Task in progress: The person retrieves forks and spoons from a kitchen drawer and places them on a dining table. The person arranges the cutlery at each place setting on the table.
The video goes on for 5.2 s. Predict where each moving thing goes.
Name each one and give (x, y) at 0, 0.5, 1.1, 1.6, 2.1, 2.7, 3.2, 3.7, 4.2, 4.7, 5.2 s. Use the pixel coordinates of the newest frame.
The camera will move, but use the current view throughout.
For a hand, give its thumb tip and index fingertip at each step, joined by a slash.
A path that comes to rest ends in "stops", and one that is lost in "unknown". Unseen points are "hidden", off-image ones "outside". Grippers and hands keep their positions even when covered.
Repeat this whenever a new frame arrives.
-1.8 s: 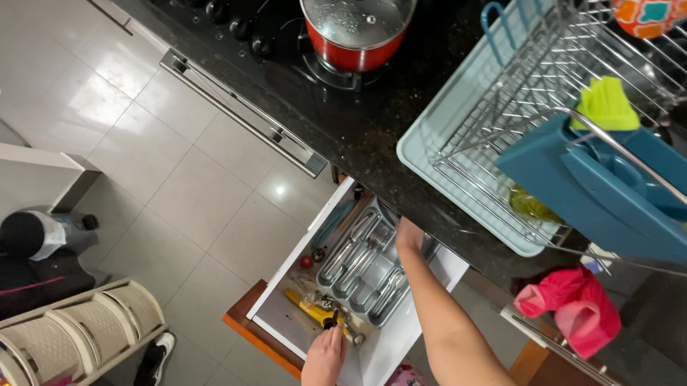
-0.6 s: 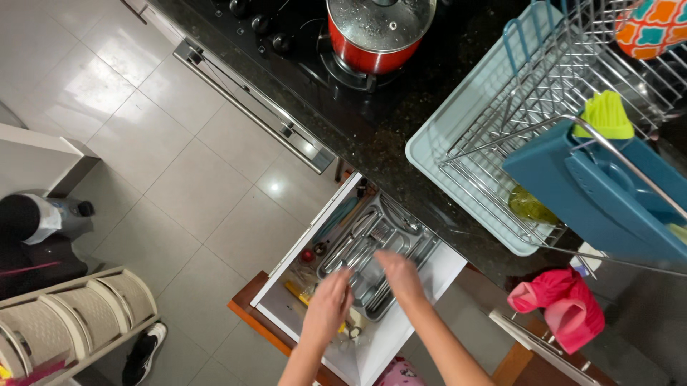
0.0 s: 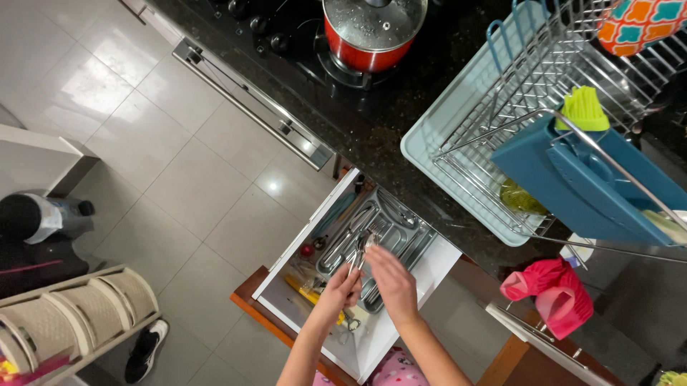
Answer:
white kitchen drawer with wooden front: (346, 277) (346, 277) (346, 277) (346, 277) (346, 277) (371, 246) (386, 228) (385, 226) (383, 233) stops
bunch of small metal spoons: (357, 255) (332, 273) (322, 286) (324, 283) (333, 281) (370, 226) (348, 234) (339, 251) (444, 298) outside outside
small metal spoon: hidden hidden hidden hidden hidden (391, 264) (375, 247) (394, 243) outside outside hidden
left hand: (358, 271)/(360, 280) (326, 293)/(321, 301) (317, 308)/(313, 311) (318, 307)/(314, 311) (325, 304)/(321, 299) (365, 245)/(362, 243) (341, 259)/(338, 264) (331, 274)/(321, 289) (418, 317)/(419, 325) outside outside
right hand: (370, 270)/(364, 257) (394, 230)/(393, 222) (395, 211)/(399, 206) (391, 210)/(393, 203) (380, 247)/(379, 247) (397, 285)/(398, 292) (392, 268)/(393, 261) (413, 256)/(415, 247) outside outside outside

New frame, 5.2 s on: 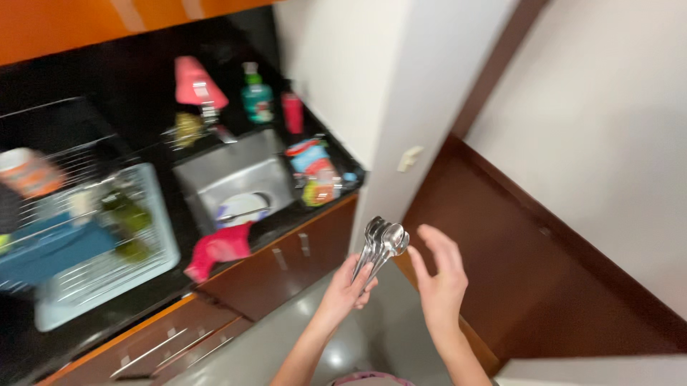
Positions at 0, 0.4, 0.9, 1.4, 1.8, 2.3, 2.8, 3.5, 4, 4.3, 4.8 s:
bunch of small metal spoons: (377, 248) (492, 253) (582, 210) outside outside outside outside outside outside outside outside
left hand: (370, 265)/(372, 269) (484, 263)/(484, 266) (566, 216)/(570, 220) outside/(686, 204) outside outside outside outside outside outside outside
right hand: (412, 249)/(420, 232) (501, 257)/(494, 258) (593, 205)/(581, 209) outside outside outside outside outside outside outside unknown

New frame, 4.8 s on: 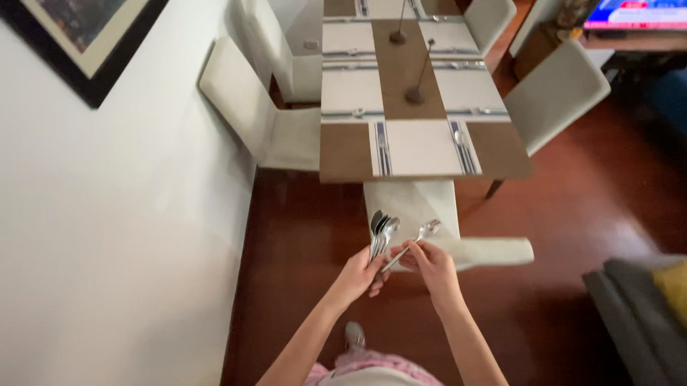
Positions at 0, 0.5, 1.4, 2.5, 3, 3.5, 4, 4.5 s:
bunch of small metal spoons: (380, 236) (348, 161) (366, 91) (401, 115) (404, 116) stops
small metal spoon: (413, 242) (386, 172) (404, 100) (452, 149) (453, 143) stops
left hand: (384, 254)/(387, 264) (350, 173)/(349, 180) (363, 98)/(358, 103) (397, 118)/(392, 121) (400, 119)/(396, 122) stops
right hand: (410, 242)/(400, 247) (381, 172)/(376, 174) (400, 99)/(400, 100) (453, 152)/(450, 152) (446, 147)/(452, 144) (441, 149)/(451, 144) stops

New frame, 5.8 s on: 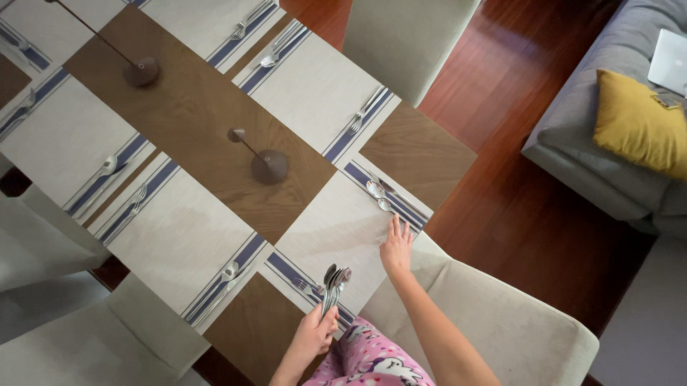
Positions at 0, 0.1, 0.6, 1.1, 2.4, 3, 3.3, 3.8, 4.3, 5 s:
bunch of small metal spoons: (333, 289) (332, 288) (326, 287) (283, 282) outside outside outside (166, 382) (158, 385) (122, 377)
small metal spoon: hidden hidden hidden hidden outside (199, 283) (208, 285) (207, 284) (200, 289) (200, 289)
left hand: (338, 309)/(338, 321) (337, 307)/(335, 321) (332, 306)/(332, 320) (291, 297)/(302, 306) outside outside outside outside outside outside/(143, 378)
right hand: (389, 244)/(391, 219) (389, 244)/(391, 219) (381, 244)/(388, 220) (336, 256)/(330, 255) (215, 380)/(190, 381) (199, 286)/(198, 288) (211, 282)/(208, 289) (214, 286)/(206, 290) (196, 310)/(193, 305) (160, 373)/(153, 368)

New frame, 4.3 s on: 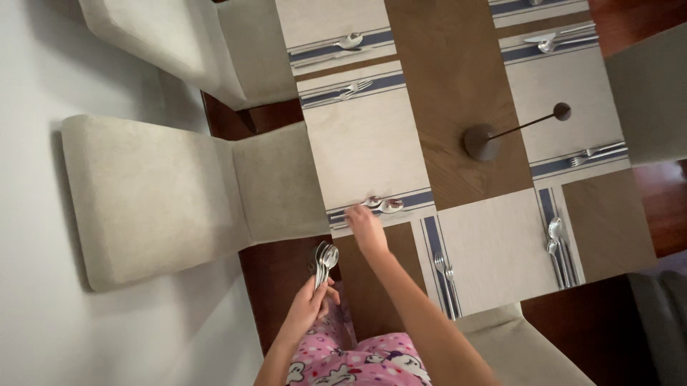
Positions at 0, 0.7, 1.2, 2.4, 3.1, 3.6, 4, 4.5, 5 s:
bunch of small metal spoons: (323, 265) (348, 249) (386, 284) outside outside outside outside outside outside
left hand: (327, 282)/(335, 286) (347, 269)/(357, 260) (385, 302)/(384, 306) outside outside outside outside outside outside
right hand: (349, 219)/(347, 212) (373, 267)/(371, 259) (387, 304)/(388, 298) outside outside outside outside outside outside

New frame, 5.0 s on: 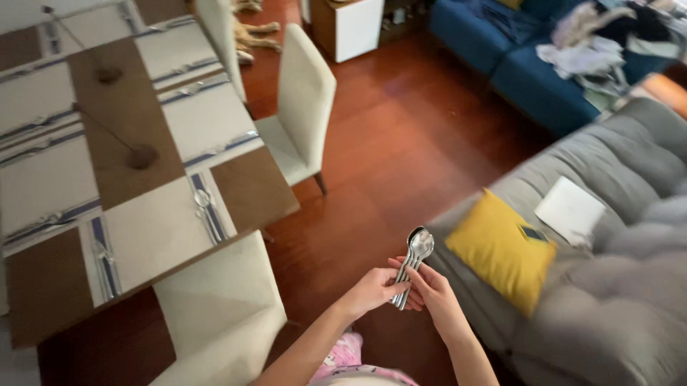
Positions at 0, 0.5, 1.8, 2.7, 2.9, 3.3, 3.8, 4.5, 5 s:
bunch of small metal spoons: (412, 264) (345, 168) (223, 77) (207, 95) (211, 98) (222, 102) stops
small metal spoon: hidden (357, 168) (279, 28) (223, 80) (218, 89) (207, 92) stops
left hand: (411, 283)/(416, 289) (352, 182)/(357, 181) (235, 82)/(242, 86) (219, 96)/(227, 98) (222, 99)/(228, 101) (230, 102)/(237, 104) stops
right hand: (408, 267)/(394, 262) (351, 176)/(343, 179) (286, 33)/(283, 32) (229, 78)/(228, 79) (223, 87)/(221, 88) (212, 89)/(209, 92) (217, 93)/(209, 91) stops

